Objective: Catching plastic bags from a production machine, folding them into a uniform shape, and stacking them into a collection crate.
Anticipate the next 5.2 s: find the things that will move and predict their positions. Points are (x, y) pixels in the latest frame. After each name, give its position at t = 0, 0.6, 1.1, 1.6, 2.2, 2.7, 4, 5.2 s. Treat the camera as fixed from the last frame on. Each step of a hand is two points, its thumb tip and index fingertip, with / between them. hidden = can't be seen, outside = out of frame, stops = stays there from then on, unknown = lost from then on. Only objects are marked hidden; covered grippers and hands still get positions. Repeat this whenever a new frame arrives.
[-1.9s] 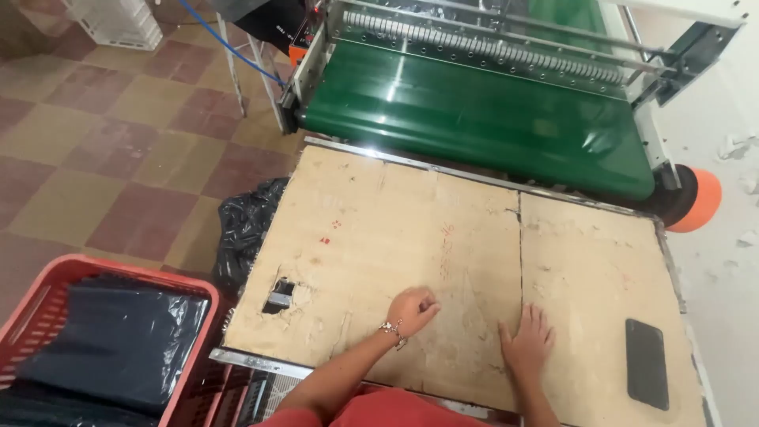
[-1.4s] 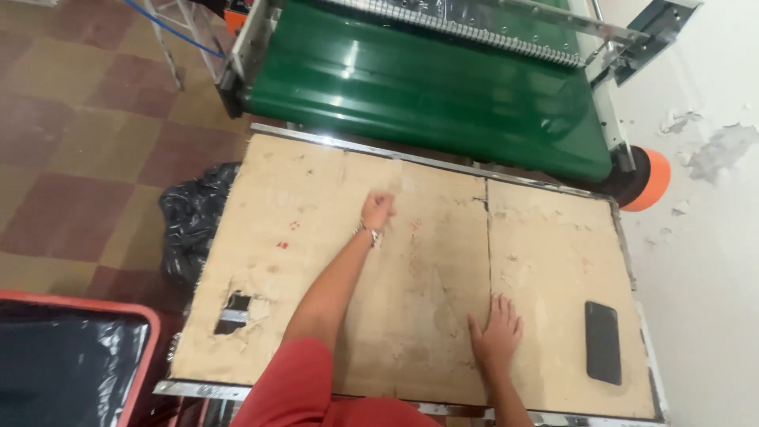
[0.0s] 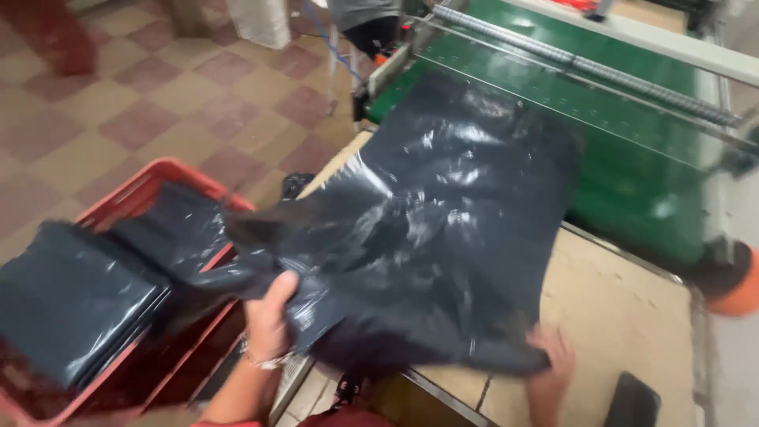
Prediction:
black plastic bag: (427, 231) (430, 220) (434, 206) (428, 234) (436, 228) (435, 233) (429, 260) (450, 233)
left hand: (293, 276)/(288, 259) (387, 122)/(371, 101) (293, 222)/(289, 228) (283, 239)/(278, 245) (333, 256)/(333, 225) (377, 197)/(373, 176) (353, 132)/(368, 152) (376, 132)/(377, 132)
right hand: (535, 351)/(526, 340) (566, 301)/(565, 312) (535, 340)/(543, 364) (525, 374)/(526, 391) (472, 341)/(505, 326) (491, 271)/(523, 266) (538, 286)/(532, 286) (574, 229)/(578, 227)

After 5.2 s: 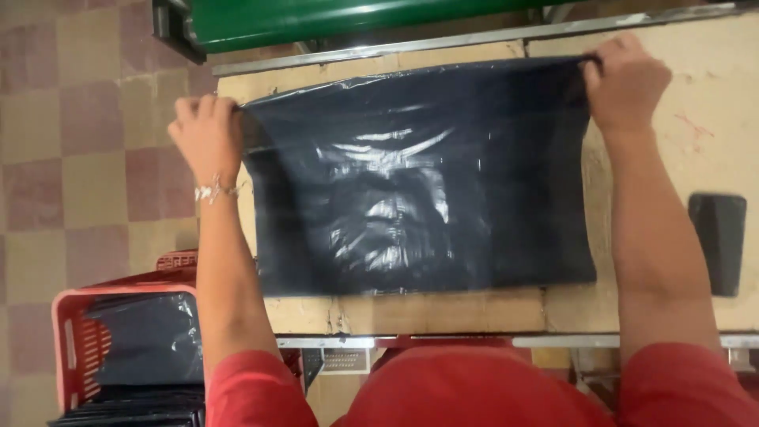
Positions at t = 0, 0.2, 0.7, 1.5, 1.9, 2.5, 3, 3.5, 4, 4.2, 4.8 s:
black plastic bag: (421, 184) (425, 215) (423, 218) (426, 218) (423, 221) (438, 239) (503, 239) (510, 261) (527, 277) (520, 272) (352, 397)
left hand: (233, 111)/(233, 111) (221, 203)/(231, 192) (319, 274)/(313, 263) (401, 224)/(391, 185) (304, 259)/(282, 232) (351, 337)/(344, 337) (418, 240)/(420, 239) (434, 293)/(429, 295) (501, 312)/(487, 276) (482, 231)/(441, 209) outside
right hand: (585, 61)/(590, 54) (634, 159)/(622, 145) (546, 268)/(552, 259) (440, 212)/(455, 174) (523, 216)/(551, 187) (392, 329)/(375, 292) (505, 297)/(482, 289) (546, 323)/(551, 315) (518, 365)/(519, 324) (550, 314)/(568, 283) (421, 334)/(402, 294)

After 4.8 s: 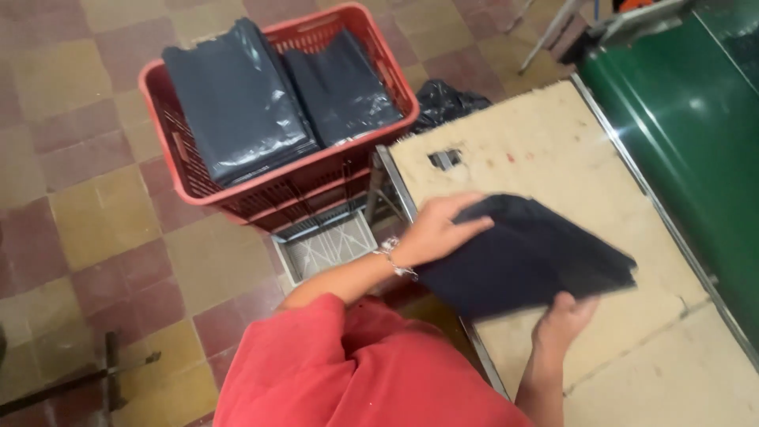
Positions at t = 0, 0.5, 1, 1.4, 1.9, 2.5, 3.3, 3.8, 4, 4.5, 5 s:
black plastic bag: (522, 257) outside (363, 92) (353, 81) (341, 82) stops
left hand: (489, 222)/(490, 199) outside (318, 55)/(315, 59) (307, 48)/(293, 19) (384, 76)/(379, 47) (387, 117)/(368, 81) (494, 153)/(493, 124) (551, 251)/(555, 232) (552, 250)/(554, 234) (555, 247)/(555, 231) (561, 242)/(559, 227)
right hand: (563, 295)/(590, 267) (501, 227)/(508, 220) (514, 240)/(518, 234) (510, 223)/(514, 220) (503, 237)/(512, 236) (501, 245)/(507, 242) (552, 327)/(563, 321) (586, 381)/(625, 392) (589, 383)/(624, 391) (598, 383)/(628, 388) (598, 373)/(633, 382)

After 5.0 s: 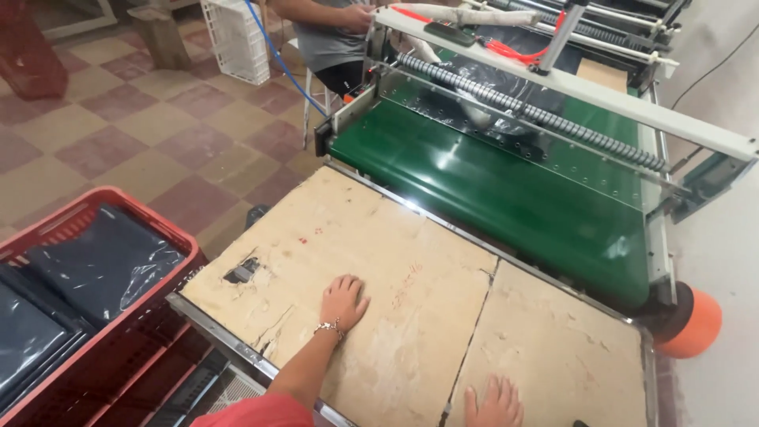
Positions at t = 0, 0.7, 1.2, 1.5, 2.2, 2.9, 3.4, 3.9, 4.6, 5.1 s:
black plastic bag: (486, 113) (486, 113) (486, 113) (486, 113) (486, 113) (486, 113) (486, 113) (486, 113) (409, 229) (333, 358)
left hand: (369, 298)/(363, 286) (372, 313)/(369, 299) (399, 337)/(402, 334) (378, 369)/(381, 361) (337, 292)/(336, 287) (330, 276)/(321, 278) (370, 255)/(364, 258) (425, 211)/(424, 216) (353, 238)/(358, 240) (236, 283)/(229, 272)
right hand: (469, 387)/(495, 375) (424, 356)/(445, 346) (252, 357)/(268, 329) (226, 395)/(246, 355) (428, 343)/(454, 332) (429, 350)/(462, 342) (428, 350)/(459, 341) (431, 354)/(463, 342) (466, 350)/(507, 346) outside

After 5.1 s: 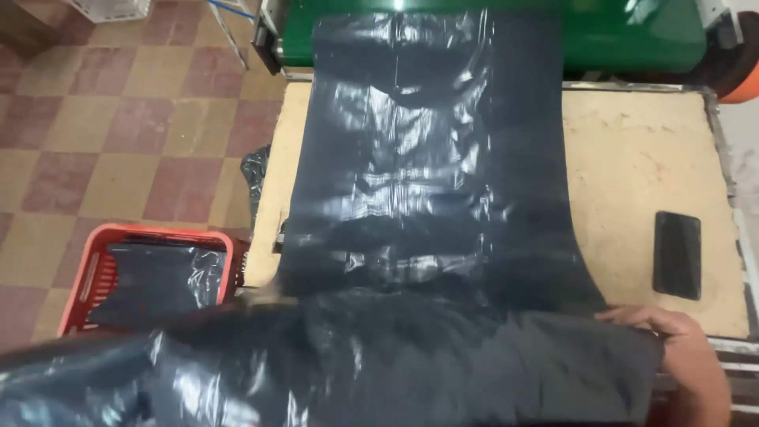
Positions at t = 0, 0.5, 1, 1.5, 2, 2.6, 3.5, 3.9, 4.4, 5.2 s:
black plastic bag: (415, 261) (441, 146) (444, 135) (430, 173) (440, 175) (456, 165) (457, 150) (466, 136) (450, 173) (448, 196)
left hand: (294, 252)/(280, 244) (322, 153)/(302, 156) (286, 241)/(286, 251) (289, 270)/(291, 274) (418, 288)/(420, 259) (398, 188)/(392, 161) (468, 148)/(467, 126) (401, 100)/(415, 104) (276, 125)/(309, 129) (334, 137)/(334, 124)
right hand: (621, 338)/(611, 334) (570, 209)/(579, 208) (608, 264)/(618, 280) (588, 311)/(589, 319) (449, 276)/(455, 256) (484, 202)/(494, 173) (540, 101)/(566, 99) (550, 81)/(562, 73) (570, 161)/(566, 160) (539, 144)/(539, 130)

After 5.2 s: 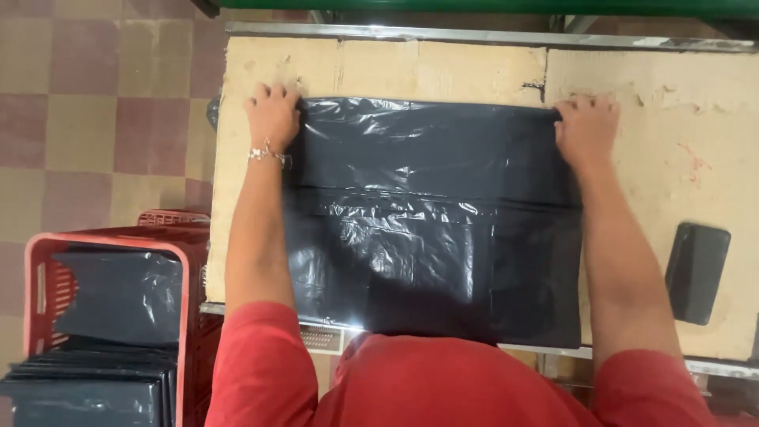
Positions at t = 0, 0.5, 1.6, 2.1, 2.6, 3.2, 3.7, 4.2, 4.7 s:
black plastic bag: (433, 219) (438, 208) (439, 216) (438, 216) (432, 217) (443, 268) (494, 241) (502, 263) (510, 258)
left hand: (297, 114)/(296, 98) (222, 164)/(231, 159) (343, 247)/(332, 213) (414, 204)/(408, 163) (323, 272)/(330, 245) (408, 276)/(405, 271) (400, 235)/(397, 240) (429, 280)/(417, 286) (495, 305)/(486, 269)
right hand: (555, 124)/(557, 106) (644, 194)/(636, 176) (450, 257)/(483, 223) (445, 195)/(468, 160) (432, 253)/(449, 219) (394, 329)/(393, 312) (473, 310)/(469, 313) (538, 316)/(547, 292) (485, 357)/(488, 316)

